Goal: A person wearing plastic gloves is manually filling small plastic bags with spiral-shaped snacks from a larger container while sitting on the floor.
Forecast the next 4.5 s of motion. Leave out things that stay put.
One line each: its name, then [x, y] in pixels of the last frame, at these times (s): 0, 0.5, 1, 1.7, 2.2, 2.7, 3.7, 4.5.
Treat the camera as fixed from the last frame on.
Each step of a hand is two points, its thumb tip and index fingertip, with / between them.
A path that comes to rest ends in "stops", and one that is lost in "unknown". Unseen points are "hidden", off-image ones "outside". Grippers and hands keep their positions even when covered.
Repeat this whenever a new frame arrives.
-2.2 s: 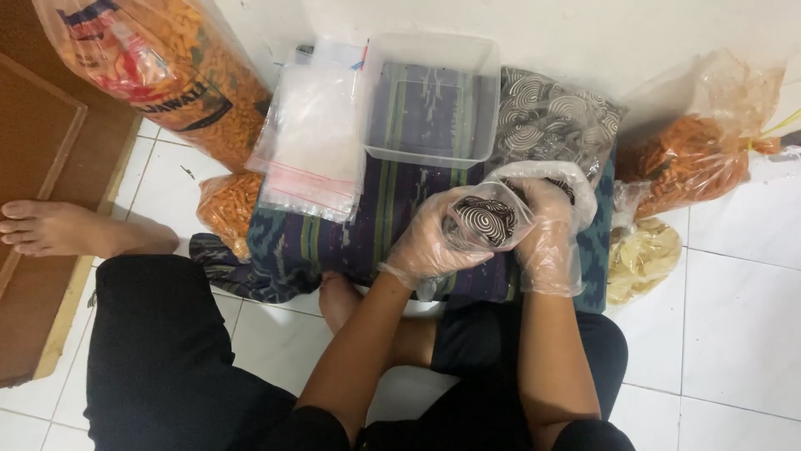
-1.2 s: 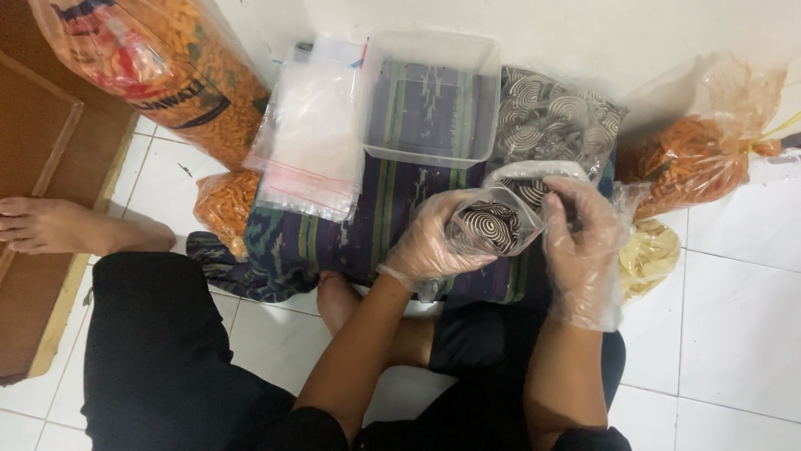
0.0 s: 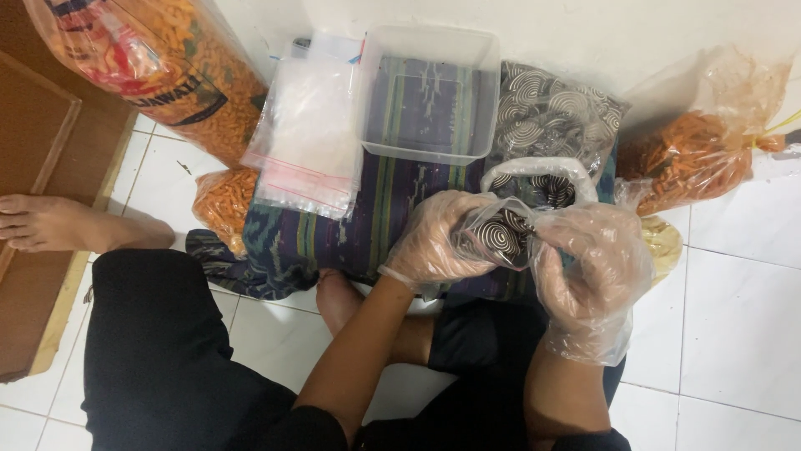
small clear bag of spiral snacks: [494, 237] [489, 236] [491, 234] [465, 210] [477, 215] [477, 215] [476, 215] [480, 223]
left hand: [520, 243]/[499, 205] [518, 224]/[504, 204] [514, 234]/[493, 198] [499, 228]/[468, 180] [504, 238]/[477, 187] [500, 243]/[479, 193] [499, 243]/[477, 193] [500, 248]/[481, 208]
right hand: [538, 235]/[540, 229] [523, 240]/[526, 234] [523, 254]/[516, 225] [519, 215]/[509, 202] [497, 201]/[493, 189] [507, 189]/[512, 179] [492, 190]/[497, 180] [502, 188]/[502, 175]

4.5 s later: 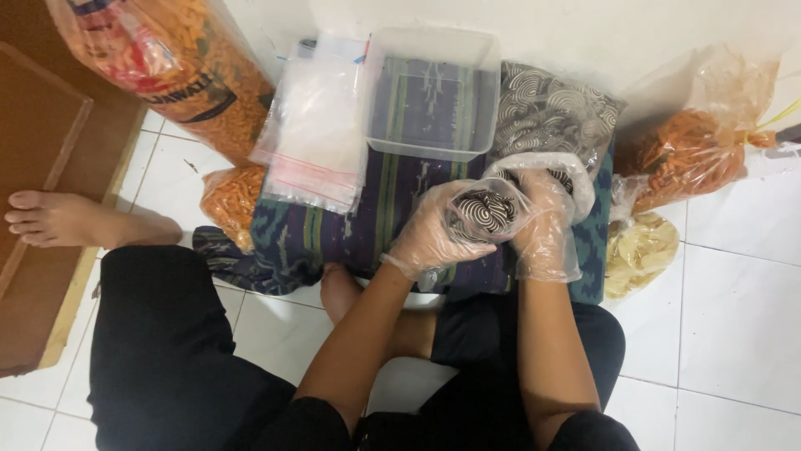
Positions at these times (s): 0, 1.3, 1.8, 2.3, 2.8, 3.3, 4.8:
small clear bag of spiral snacks: [483, 212] [479, 217] [478, 218] [472, 224] [477, 218] [481, 221] [481, 214]
left hand: [502, 236]/[484, 197] [508, 246]/[491, 217] [510, 253]/[489, 218] [502, 260]/[475, 225] [517, 257]/[485, 223] [512, 266]/[480, 217] [504, 252]/[480, 224]
right hand: [503, 181]/[503, 169] [497, 195]/[511, 169] [510, 195]/[519, 180] [538, 176]/[539, 171] [527, 166]/[528, 161] [525, 168]/[525, 160] [500, 189]/[505, 177]

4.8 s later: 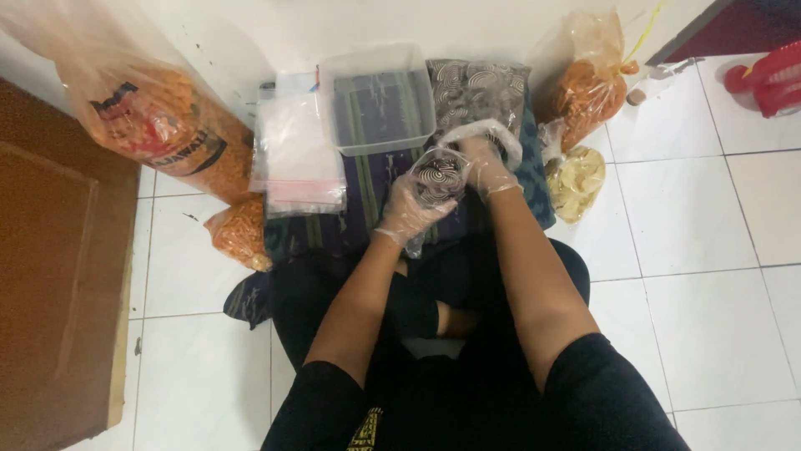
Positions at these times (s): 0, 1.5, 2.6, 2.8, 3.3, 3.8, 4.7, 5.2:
brown and white spiral snack: hidden hidden hidden hidden hidden [469, 131] [445, 158] [440, 160]
left hand: [463, 199]/[440, 184] [465, 183]/[449, 159] [466, 176]/[445, 145] [462, 180]/[444, 140] [457, 183]/[443, 143] [457, 176]/[440, 143] [476, 178]/[457, 145] [459, 197]/[434, 140]
right hand: [452, 160]/[454, 149] [442, 148]/[450, 140] [463, 152]/[474, 142] [449, 153]/[457, 144] [458, 153]/[465, 141] [474, 133]/[476, 127] [451, 167]/[454, 165] [442, 173]/[441, 167]

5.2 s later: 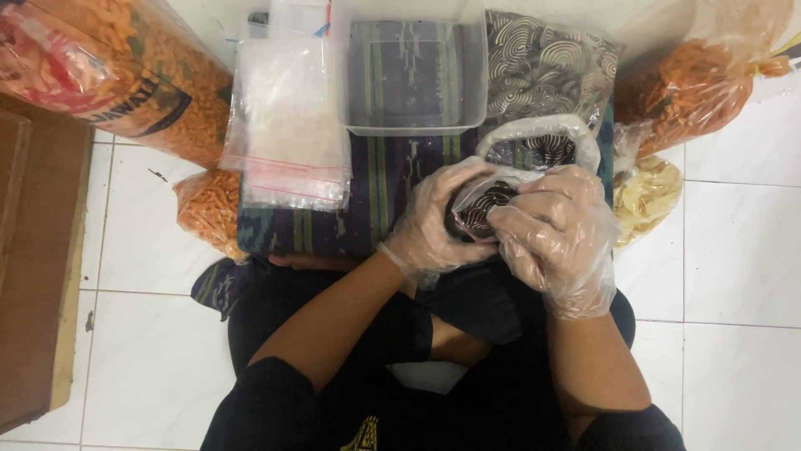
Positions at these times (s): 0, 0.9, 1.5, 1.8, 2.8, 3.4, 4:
small clear bag of spiral snacks: [481, 209] [489, 198] [475, 197] [471, 197] [486, 196] [476, 191] [474, 184]
left hand: [509, 253]/[488, 163] [474, 202]/[478, 199] [467, 214]/[466, 179] [499, 237]/[469, 156] [510, 222]/[488, 169] [497, 211]/[464, 165] [502, 199]/[467, 163]
right hand: [495, 222]/[494, 213] [498, 223]/[487, 212] [480, 226]/[481, 209] [479, 226]/[474, 208] [536, 226]/[528, 202] [509, 165]/[509, 126] [489, 170]/[497, 124]

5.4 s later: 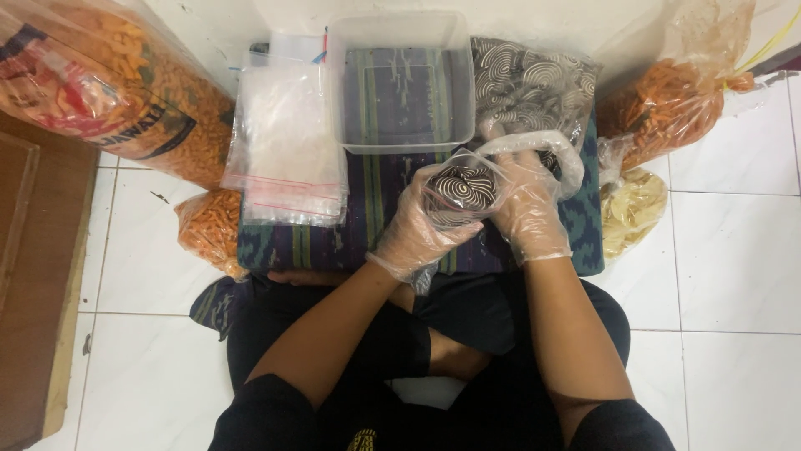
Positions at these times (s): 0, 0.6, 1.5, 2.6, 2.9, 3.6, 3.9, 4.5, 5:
right hand: [482, 177]/[483, 130] [479, 173]/[483, 143] [489, 174]/[490, 157] [496, 165]/[498, 153] [494, 169]/[501, 164] [489, 172]/[491, 139] [490, 170]/[493, 134] [493, 173]/[497, 129] [492, 170]/[498, 141]

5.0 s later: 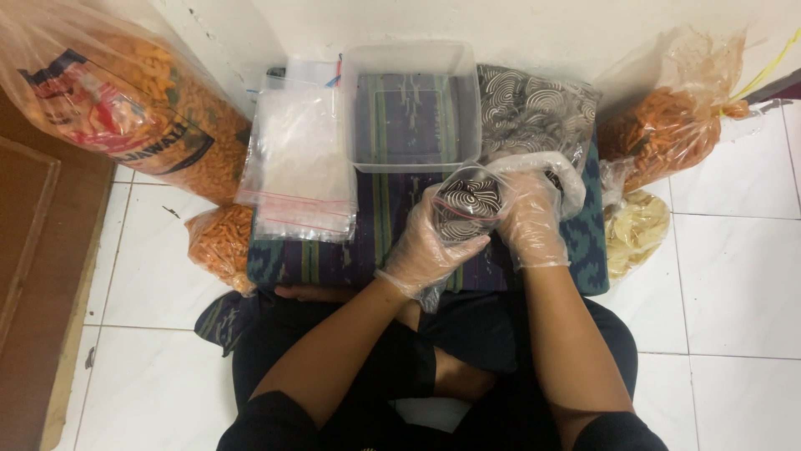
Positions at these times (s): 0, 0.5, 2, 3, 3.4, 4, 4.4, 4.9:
small clear bag of spiral snacks: [468, 204] [471, 204] [469, 204] [471, 212] [476, 221] [476, 223] stops
brown and white spiral snack: hidden hidden hidden [549, 189] [504, 206] [492, 206] hidden hidden
left hand: [486, 232]/[456, 194] [487, 234]/[455, 193] [488, 234]/[458, 192] [487, 244]/[458, 188] [495, 240]/[466, 196] [499, 234]/[470, 196] [504, 245]/[475, 200] [501, 248]/[473, 196]
right hand: [494, 188]/[500, 161] [500, 199]/[505, 184] [506, 187]/[507, 186] [562, 193]/[568, 182] [519, 203]/[525, 206] [505, 213]/[504, 211] [511, 206]/[512, 214] [510, 221]/[511, 224]

